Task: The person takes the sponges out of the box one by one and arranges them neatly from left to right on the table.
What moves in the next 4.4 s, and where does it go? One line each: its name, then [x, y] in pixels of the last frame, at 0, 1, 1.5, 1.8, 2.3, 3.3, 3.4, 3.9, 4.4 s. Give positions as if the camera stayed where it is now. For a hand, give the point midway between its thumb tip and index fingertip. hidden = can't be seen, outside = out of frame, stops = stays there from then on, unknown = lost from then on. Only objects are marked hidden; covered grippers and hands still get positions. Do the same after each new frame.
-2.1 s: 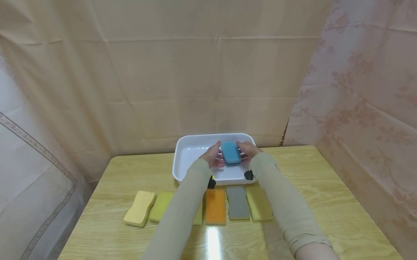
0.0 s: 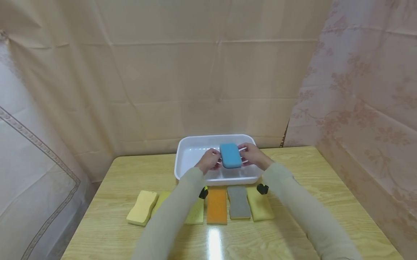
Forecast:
blue sponge: [231, 155] [242, 158] [246, 160] [248, 162] [254, 165] [268, 173] [269, 175] [275, 177] [278, 180]
left hand: [221, 155] [232, 157] [235, 158] [238, 161] [244, 165] [259, 175] [260, 176] [267, 178] [271, 183]
right hand: [238, 151] [250, 153] [254, 154] [256, 155] [261, 157] [274, 164] [275, 165] [282, 168] [284, 171]

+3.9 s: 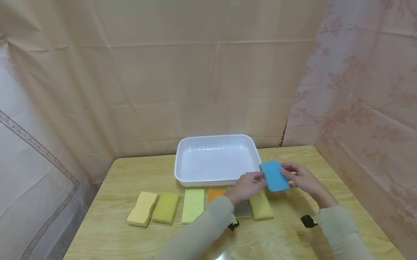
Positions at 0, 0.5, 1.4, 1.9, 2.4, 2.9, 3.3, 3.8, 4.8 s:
blue sponge: [274, 176] [277, 179] [280, 185] [282, 188] [281, 190] [280, 193] stops
left hand: [266, 178] [270, 182] [275, 188] [276, 196] [272, 198] stops
right hand: [280, 167] [283, 170] [286, 178] [287, 181] [287, 183] [287, 186] stops

